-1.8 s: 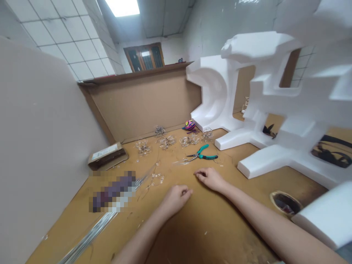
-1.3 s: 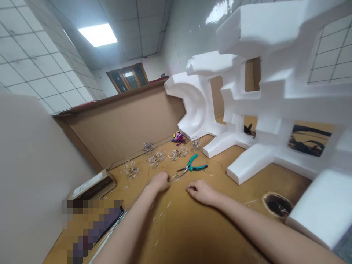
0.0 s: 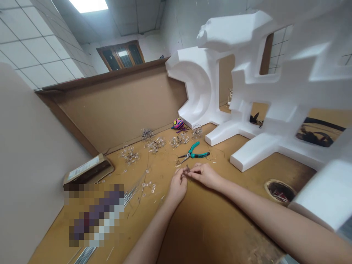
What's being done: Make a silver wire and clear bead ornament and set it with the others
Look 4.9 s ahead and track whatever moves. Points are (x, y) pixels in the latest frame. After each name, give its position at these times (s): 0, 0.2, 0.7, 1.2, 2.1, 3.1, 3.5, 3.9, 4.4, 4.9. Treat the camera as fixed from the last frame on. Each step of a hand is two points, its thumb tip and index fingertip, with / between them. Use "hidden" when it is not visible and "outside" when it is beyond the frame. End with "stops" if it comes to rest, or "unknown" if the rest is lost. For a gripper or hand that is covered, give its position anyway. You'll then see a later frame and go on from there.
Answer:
bunch of short silver wires: (186, 171) (190, 172) (190, 171) (196, 161) (190, 170) (188, 174) (187, 167) (185, 168) (192, 164) (194, 165)
left hand: (187, 177)/(191, 172) (188, 176)/(194, 174) (188, 177)/(192, 170) (195, 187)/(199, 189) (192, 173)/(189, 174) (192, 171)/(188, 175) (180, 153)/(181, 154) (188, 151)/(187, 148) (178, 156)/(177, 158) (189, 176)/(188, 177)
right hand: (188, 174)/(188, 179) (189, 173)/(190, 181) (191, 171)/(193, 179) (194, 162)/(196, 168) (191, 170)/(194, 177) (190, 176)/(189, 181) (191, 170)/(196, 178) (191, 169)/(192, 176) (190, 166)/(193, 172) (188, 173)/(190, 177)

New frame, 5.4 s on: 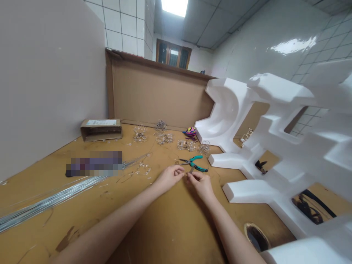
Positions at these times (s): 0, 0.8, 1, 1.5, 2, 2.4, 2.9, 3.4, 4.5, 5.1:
bunch of short silver wires: (189, 173) (183, 177) (183, 176) (183, 178) (191, 173) (189, 176) (188, 177) (187, 178) (188, 175) (178, 169)
few long silver wires: hidden hidden hidden hidden hidden hidden hidden (112, 148) (153, 167) (142, 157)
left hand: (185, 175)/(186, 174) (187, 176)/(182, 178) (187, 176)/(181, 177) (187, 174)/(184, 173) (160, 156)/(161, 159) (97, 177)/(94, 176) (98, 178)/(97, 174) (87, 163)/(85, 164) (155, 168)/(153, 169) (154, 168)/(149, 171)
right hand: (189, 174)/(187, 182) (181, 182)/(179, 187) (181, 181)/(180, 186) (182, 181)/(181, 185) (188, 175)/(186, 179) (186, 178)/(185, 180) (186, 179)/(186, 178) (185, 179)/(186, 179) (186, 177)/(185, 179) (180, 172)/(178, 176)

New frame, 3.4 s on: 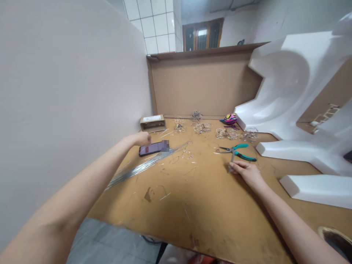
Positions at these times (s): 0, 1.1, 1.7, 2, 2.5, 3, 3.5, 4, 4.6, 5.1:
bunch of short silver wires: (232, 161) (231, 159) (221, 153) (204, 143) (204, 146) stops
few long silver wires: (163, 136) (197, 150) (188, 141) (184, 139) (179, 138) (184, 140) (186, 141) (188, 139) (217, 135) (219, 137)
left hand: (150, 146)/(149, 147) (199, 151)/(197, 152) (198, 151)/(195, 153) (193, 149)/(190, 151) (189, 147)/(185, 150) (194, 151)/(190, 152) (195, 152)/(191, 153) (197, 152)/(193, 153) (222, 151)/(217, 151) (223, 155)/(219, 154)
right hand: (229, 163)/(229, 164) (230, 162)/(228, 164) (222, 157)/(220, 161) (209, 148)/(209, 149) (209, 146)/(210, 148) (216, 150)/(216, 153) (209, 144)/(210, 143) (211, 155)/(210, 155) (220, 166)/(219, 167) (220, 169)/(219, 169)

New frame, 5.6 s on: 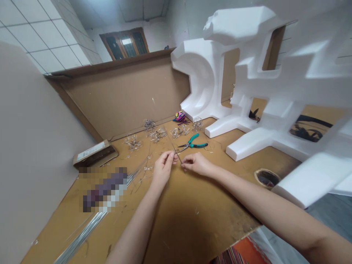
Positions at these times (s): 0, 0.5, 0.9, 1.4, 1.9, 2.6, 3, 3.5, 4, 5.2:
few long silver wires: (169, 138) (173, 138) (169, 137) (169, 137) (167, 141) (173, 147) (171, 143) (169, 146) stops
left hand: (177, 156)/(178, 156) (183, 163)/(182, 164) (181, 161)/(180, 161) (180, 161)/(179, 162) (179, 160)/(177, 161) (181, 163)/(180, 163) (183, 163)/(183, 163) (182, 163)/(180, 164) stops
right hand: (183, 167)/(182, 169) (182, 169)/(183, 171) (180, 169)/(181, 170) (179, 169)/(181, 170) (180, 168)/(183, 171) (198, 149)/(189, 138) (199, 148)/(190, 140) (202, 151)/(195, 140) (197, 146)/(198, 139) (197, 150)/(196, 147)

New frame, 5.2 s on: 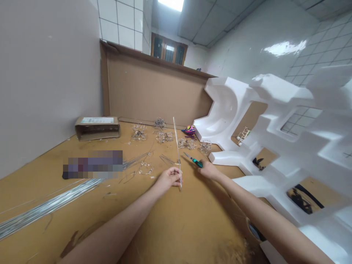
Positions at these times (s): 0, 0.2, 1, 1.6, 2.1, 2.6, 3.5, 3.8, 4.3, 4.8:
teal-handled pliers: (198, 163) (206, 167) (200, 193) (199, 194) (200, 196) (199, 197) (200, 198) (201, 200) (200, 198) (197, 197)
few long silver wires: (178, 153) (182, 153) (186, 164) (192, 177) (195, 179) (194, 181) (194, 181) (194, 184) (194, 181) (192, 180)
left hand: (184, 174)/(180, 175) (184, 174)/(181, 173) (181, 188)/(180, 188) (186, 197)/(185, 198) (188, 201)/(187, 202) (187, 202)/(187, 202) (189, 203)/(188, 203) (189, 205)/(187, 205) (187, 207)/(186, 206) (185, 205)/(183, 204)
right hand: (199, 170)/(198, 167) (208, 177)/(202, 170) (211, 212)/(199, 200) (210, 214)/(196, 202) (211, 215)/(196, 203) (210, 215)/(196, 204) (209, 215)/(198, 206) (206, 219)/(199, 210) (197, 208)/(201, 209) (198, 206)/(200, 207)

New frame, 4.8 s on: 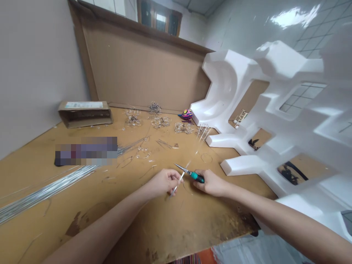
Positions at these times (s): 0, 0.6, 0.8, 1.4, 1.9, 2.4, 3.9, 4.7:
teal-handled pliers: (194, 176) (194, 183) (189, 191) (193, 175) (205, 163) (205, 163) (205, 163) (197, 168)
few long silver wires: (190, 161) (191, 149) (177, 154) (168, 154) (169, 152) (171, 148) (172, 149) (174, 154)
left hand: (183, 183)/(181, 182) (173, 162)/(173, 164) (178, 170)/(176, 173) (173, 160)/(172, 162) (175, 162)/(174, 165) (173, 159)/(169, 154) (177, 165)/(175, 166) (177, 166)/(173, 167)
right hand: (195, 183)/(197, 184) (199, 191)/(197, 189) (196, 199)/(193, 197) (194, 182)/(196, 173) (183, 172)/(178, 170) (170, 170)/(170, 174) (173, 177)/(170, 183) (204, 182)/(196, 159)

